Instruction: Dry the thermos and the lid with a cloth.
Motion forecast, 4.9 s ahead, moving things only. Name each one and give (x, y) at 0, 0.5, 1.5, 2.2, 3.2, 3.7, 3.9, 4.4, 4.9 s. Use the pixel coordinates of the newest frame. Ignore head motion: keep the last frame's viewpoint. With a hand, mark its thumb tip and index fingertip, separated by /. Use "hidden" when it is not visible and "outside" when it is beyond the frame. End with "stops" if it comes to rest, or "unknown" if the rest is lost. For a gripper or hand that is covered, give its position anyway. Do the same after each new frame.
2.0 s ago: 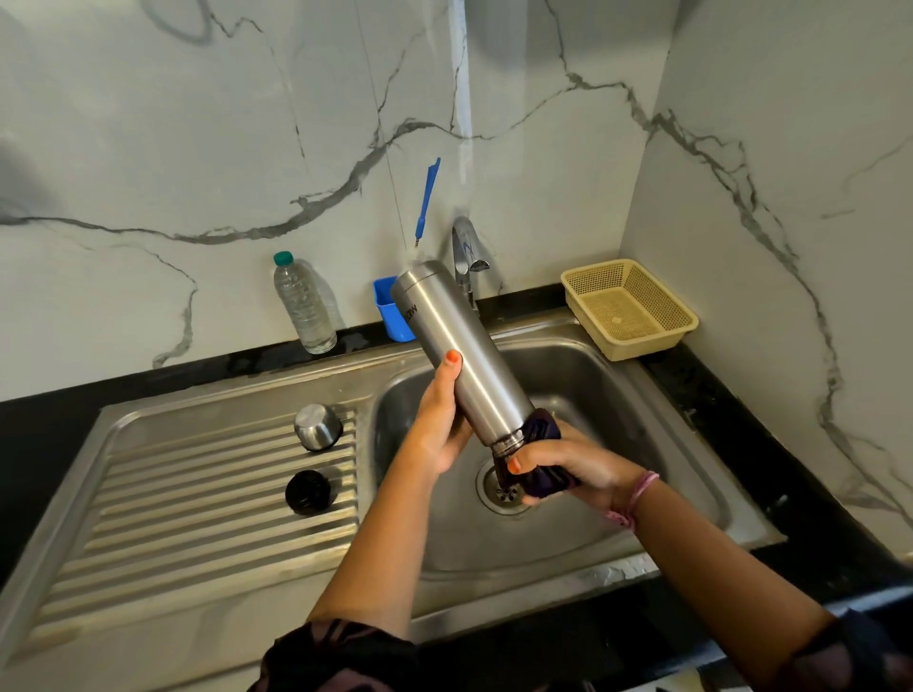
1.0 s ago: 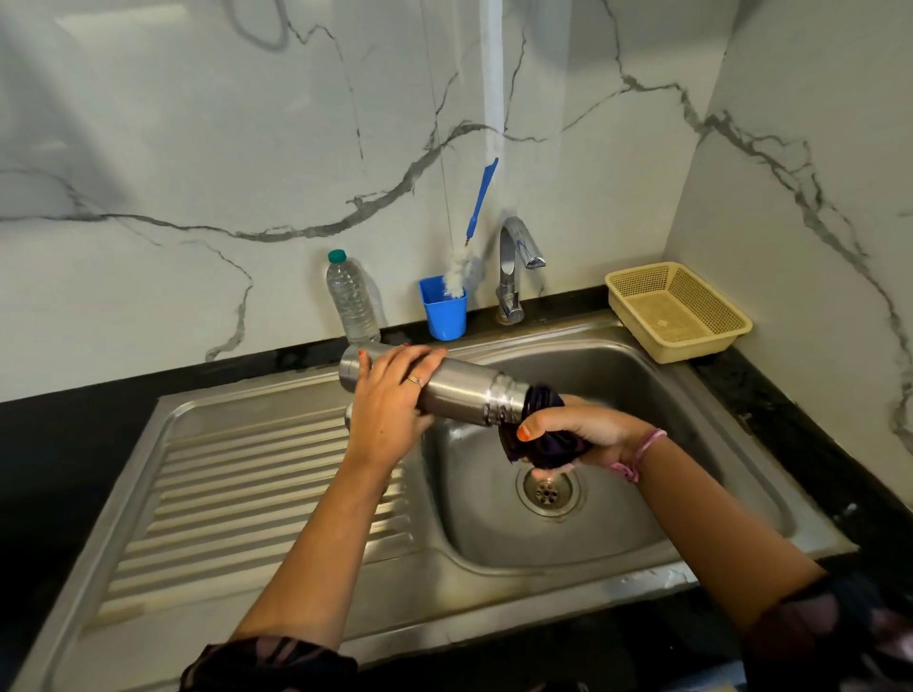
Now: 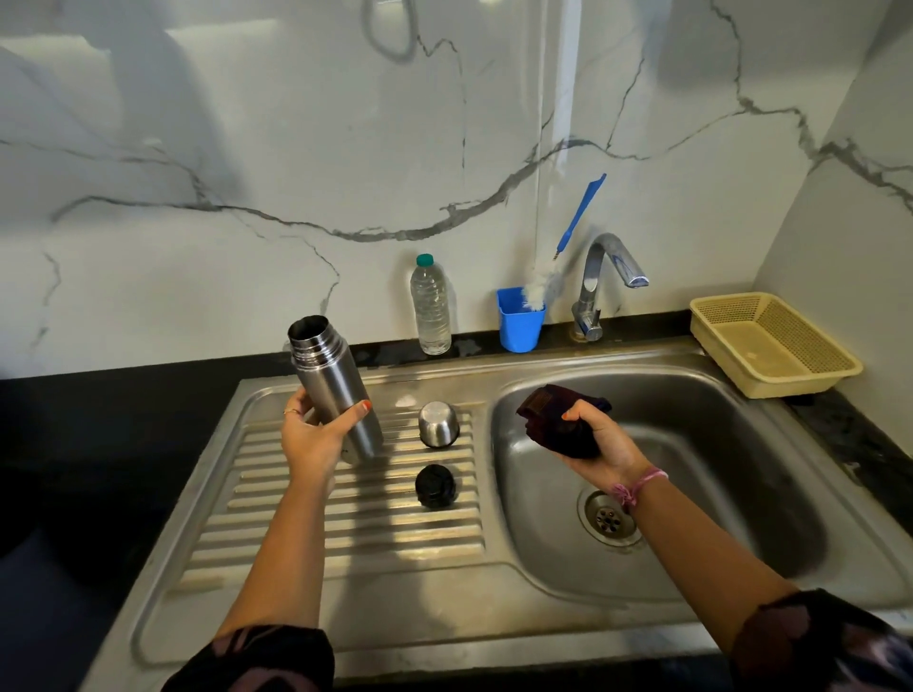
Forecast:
black stopper lid: (435, 485) (435, 485) (435, 485) (505, 459) (589, 413) (606, 400) (620, 397) (595, 399) (599, 385)
dark purple cloth: (562, 419) (555, 424) (555, 447) (583, 453) (609, 413) (620, 398) (631, 389) (615, 401) (614, 388)
left hand: (367, 408)/(320, 386) (362, 415)/(318, 392) (426, 481)/(382, 465) (506, 456)/(492, 448) (602, 425)/(598, 406) (606, 413)/(605, 391) (615, 404)/(614, 382) (608, 405)/(609, 390) (610, 393)/(614, 377)
right hand: (563, 420)/(549, 401) (558, 431)/(550, 409) (565, 458)/(551, 431) (593, 482)/(577, 445) (614, 442)/(602, 375) (615, 429)/(609, 353) (626, 427)/(625, 353) (620, 433)/(613, 358) (621, 425)/(616, 343)

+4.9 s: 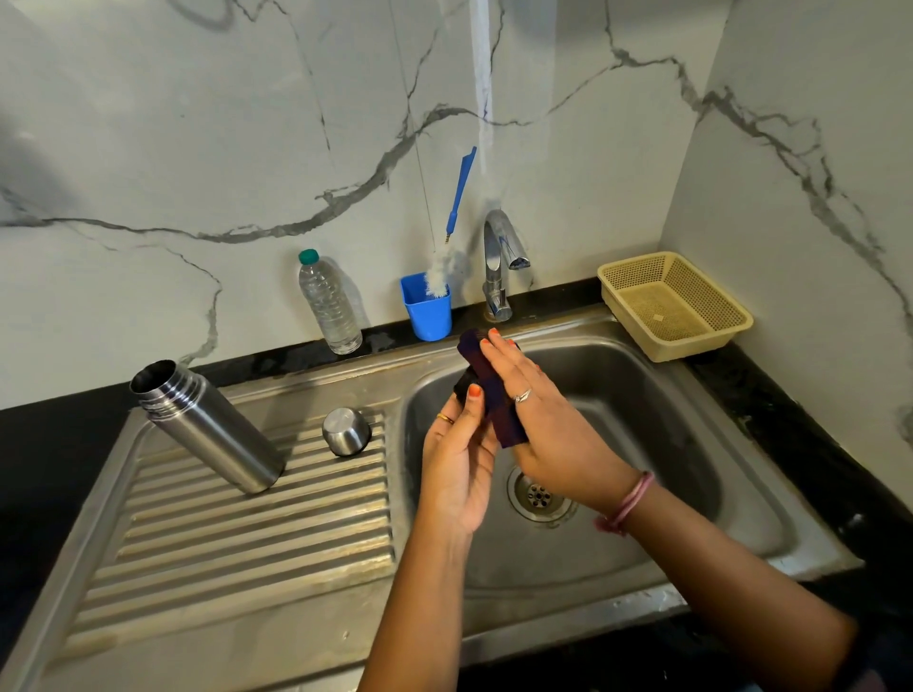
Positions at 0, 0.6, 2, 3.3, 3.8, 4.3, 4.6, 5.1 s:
black stopper lid: (466, 388) (474, 386) (476, 381) (465, 380) (498, 400) (495, 411) (499, 411) (489, 408)
dark purple cloth: (491, 385) (500, 375) (507, 365) (490, 376) (535, 409) (547, 424) (552, 422) (516, 408)
left hand: (481, 395)/(489, 374) (484, 387)/(492, 368) (487, 378)/(487, 359) (483, 389)/(481, 367) (504, 435)/(482, 356) (519, 441)/(500, 385) (518, 433)/(498, 392) (493, 398)/(502, 414)
right hand: (504, 422)/(486, 338) (503, 417)/(491, 330) (514, 406)/(498, 320) (506, 415)/(484, 324) (532, 435)/(488, 405) (533, 418)/(498, 393) (531, 455)/(504, 398) (519, 416)/(515, 375)

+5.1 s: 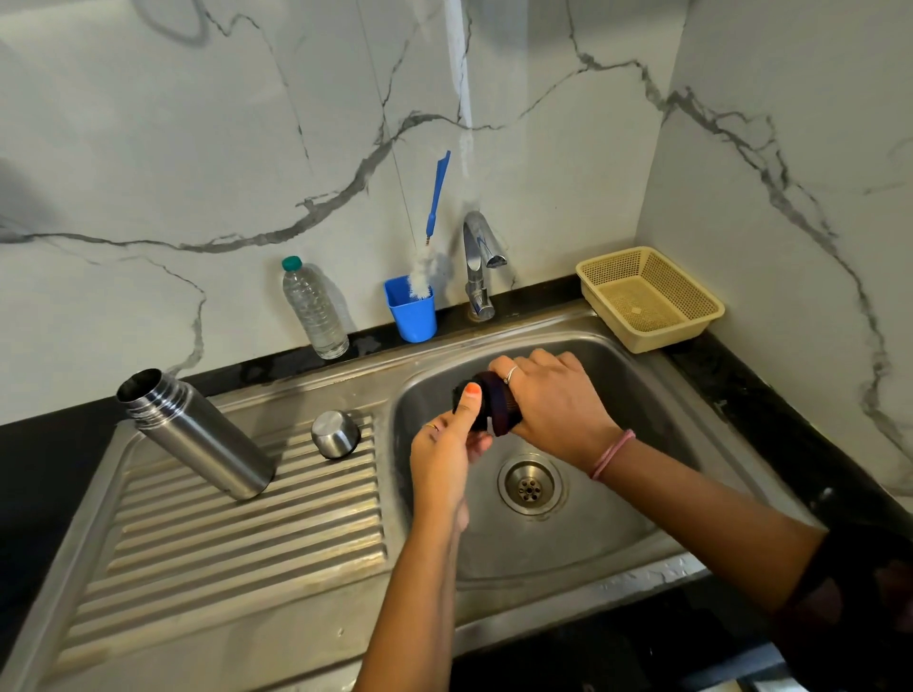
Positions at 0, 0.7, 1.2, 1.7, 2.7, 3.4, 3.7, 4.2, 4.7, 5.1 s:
black stopper lid: (472, 402) (493, 413) (484, 399) (484, 406) (494, 415) (495, 413) (473, 419) (483, 400) (480, 395) (485, 404)
dark purple cloth: (498, 401) (523, 428) (505, 400) (522, 407) (512, 389) (514, 395) (497, 399) (513, 388) (505, 381) (506, 381)
left hand: (475, 392)/(485, 407) (505, 433)/(490, 387) (494, 402)/(481, 386) (471, 399)/(483, 399) (504, 412)/(486, 391) (516, 425)/(487, 384) (501, 419)/(471, 386) (506, 412)/(472, 375) (489, 396)/(481, 375) (487, 398)/(490, 384)
right hand: (501, 409)/(496, 370) (508, 444)/(515, 413) (514, 412)/(518, 377) (502, 439)/(508, 391) (529, 417)/(486, 360) (523, 423)/(487, 360) (518, 432)/(476, 381) (522, 421)/(492, 347) (515, 414)/(496, 339) (516, 417)/(499, 339)

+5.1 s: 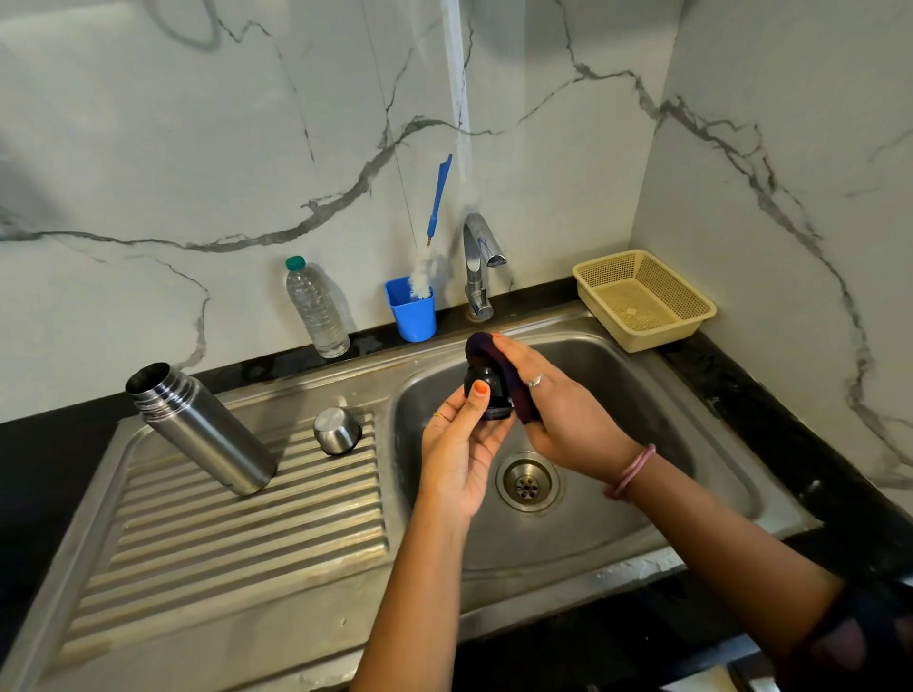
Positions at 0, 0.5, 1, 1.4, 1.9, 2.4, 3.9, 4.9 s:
black stopper lid: (488, 392) (492, 397) (464, 402) (421, 431) (336, 500) (323, 504) stops
steel cup lid: (337, 429) (337, 429) (337, 429) (337, 429) (337, 429) (337, 429) (434, 393) (491, 400)
dark purple cloth: (506, 375) (511, 380) (490, 401) (477, 420) (455, 429) (446, 430) (502, 389) (511, 379)
left hand: (488, 390)/(491, 378) (482, 390)/(495, 384) (458, 391)/(480, 388) (430, 427)/(418, 420) (363, 521)/(319, 471) (364, 518)/(311, 471) (437, 395)/(433, 396) (481, 395)/(487, 393)
right hand: (516, 410)/(499, 334) (520, 420)/(504, 343) (504, 435)/(482, 367) (496, 453)/(476, 389) (472, 458)/(460, 400) (461, 455)/(453, 402) (522, 397)/(503, 358) (521, 412)/(496, 347)

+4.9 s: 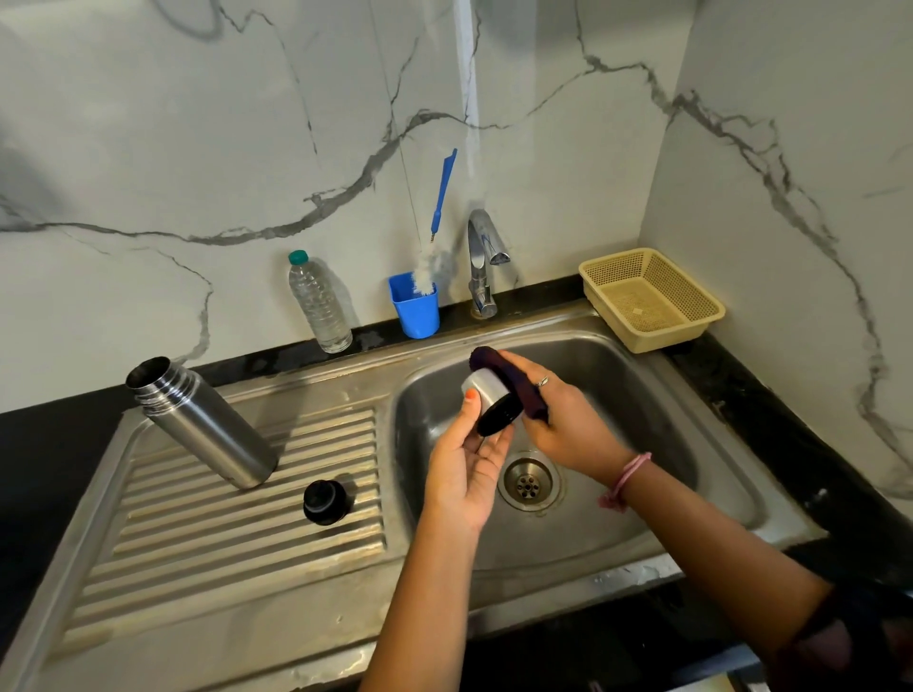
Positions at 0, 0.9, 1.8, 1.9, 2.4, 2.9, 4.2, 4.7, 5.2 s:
steel cup lid: (491, 401) (496, 389) (501, 382) (495, 387) (489, 373) (486, 365) (491, 361) (487, 359) (481, 361)
dark purple cloth: (512, 380) (518, 371) (523, 371) (515, 373) (517, 367) (516, 352) (519, 344) (515, 352) (514, 352)
left hand: (481, 395)/(488, 393) (501, 382)/(507, 377) (496, 372)/(515, 369) (491, 373)/(515, 369) (506, 372)/(510, 366) (503, 357)/(509, 345) (518, 359)/(514, 341) (495, 363)/(505, 346) (505, 349)/(500, 343)
right hand: (522, 413)/(497, 346) (526, 408)/(505, 342) (529, 412)/(518, 340) (525, 411)/(511, 342) (528, 404)/(513, 335) (520, 393)/(510, 316) (531, 385)/(516, 307) (520, 398)/(506, 320) (528, 393)/(508, 317)

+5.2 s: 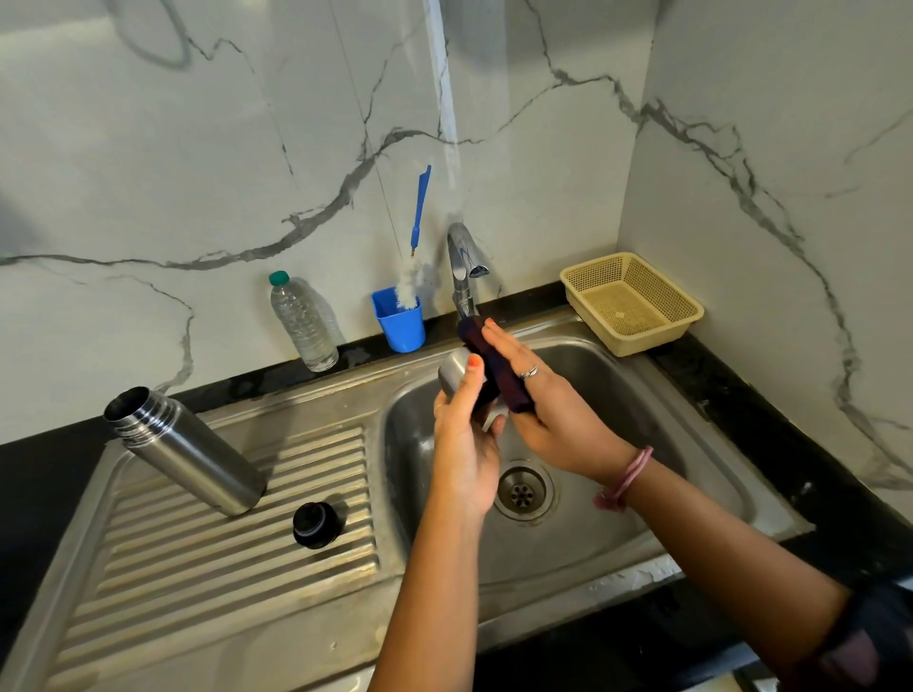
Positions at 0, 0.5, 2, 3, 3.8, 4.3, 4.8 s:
steel cup lid: (462, 375) (510, 394) (482, 398) (439, 393) (312, 442) (306, 452) (269, 460)
dark purple cloth: (495, 364) (550, 383) (510, 382) (483, 397) (454, 430) (452, 443) (447, 436)
left hand: (485, 363)/(482, 355) (532, 430)/(492, 387) (509, 414)/(472, 389) (464, 411)/(430, 387) (324, 467)/(312, 417) (325, 467)/(297, 431) (354, 434)/(345, 419)
right hand: (511, 405)/(488, 330) (561, 411)/(514, 371) (530, 418)/(491, 360) (499, 437)/(470, 368) (475, 448)/(456, 404) (466, 453)/(458, 415) (466, 425)/(462, 399)

